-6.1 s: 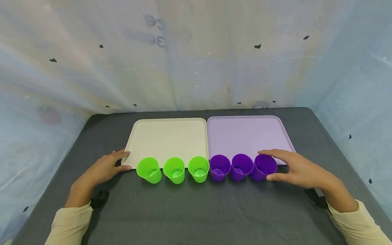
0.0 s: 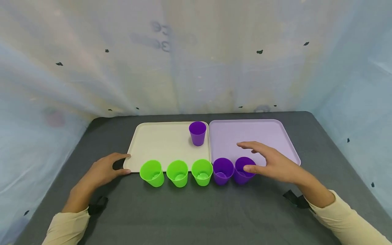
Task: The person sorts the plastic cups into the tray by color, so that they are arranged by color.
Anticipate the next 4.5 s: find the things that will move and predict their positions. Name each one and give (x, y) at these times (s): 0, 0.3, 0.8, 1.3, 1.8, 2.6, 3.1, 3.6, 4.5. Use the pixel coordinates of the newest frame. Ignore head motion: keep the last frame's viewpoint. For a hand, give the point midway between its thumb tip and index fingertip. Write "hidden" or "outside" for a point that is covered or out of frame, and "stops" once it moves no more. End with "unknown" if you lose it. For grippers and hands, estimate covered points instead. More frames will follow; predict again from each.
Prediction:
purple plastic cup: (244, 171) (244, 171) (244, 171) (245, 170) (246, 169) (251, 161) (251, 161) (245, 152) (221, 134)
right hand: (239, 157) (244, 162) (242, 167) (240, 168) (242, 168) (247, 159) (248, 158) (242, 150) (216, 131)

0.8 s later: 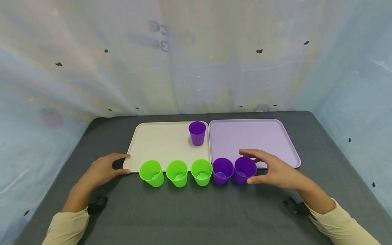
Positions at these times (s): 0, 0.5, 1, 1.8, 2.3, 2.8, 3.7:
purple plastic cup: (244, 171) (245, 170) (246, 169) (251, 161) (251, 161) (244, 152) (220, 134)
right hand: (241, 167) (240, 168) (242, 168) (246, 159) (248, 158) (241, 150) (215, 131)

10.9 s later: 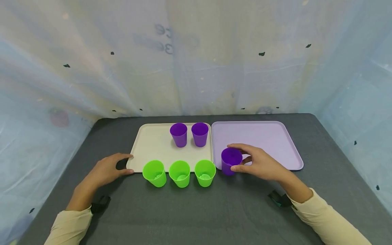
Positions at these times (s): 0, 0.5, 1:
purple plastic cup: (231, 161) (223, 157) (213, 151)
right hand: (228, 159) (219, 156) (209, 150)

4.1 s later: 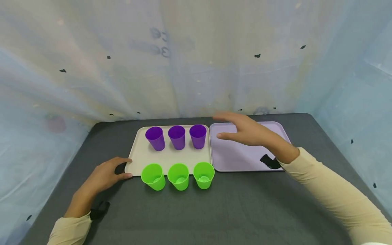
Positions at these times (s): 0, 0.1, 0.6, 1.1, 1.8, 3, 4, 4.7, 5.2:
left hand: (128, 169) (129, 169) (129, 169) (129, 169) (128, 165) (147, 173) (152, 174) (150, 171) (147, 167)
right hand: (213, 127) (227, 130) (283, 139) (287, 152) (287, 158) (291, 162) stops

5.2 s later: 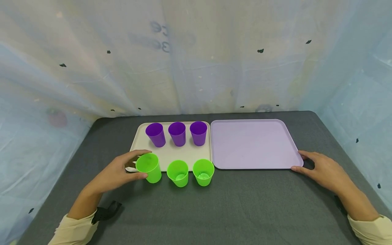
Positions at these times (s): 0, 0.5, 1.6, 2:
green plastic cup: (149, 167) (148, 164) (156, 149) (174, 141)
left hand: (146, 164) (144, 162) (153, 146) (173, 140)

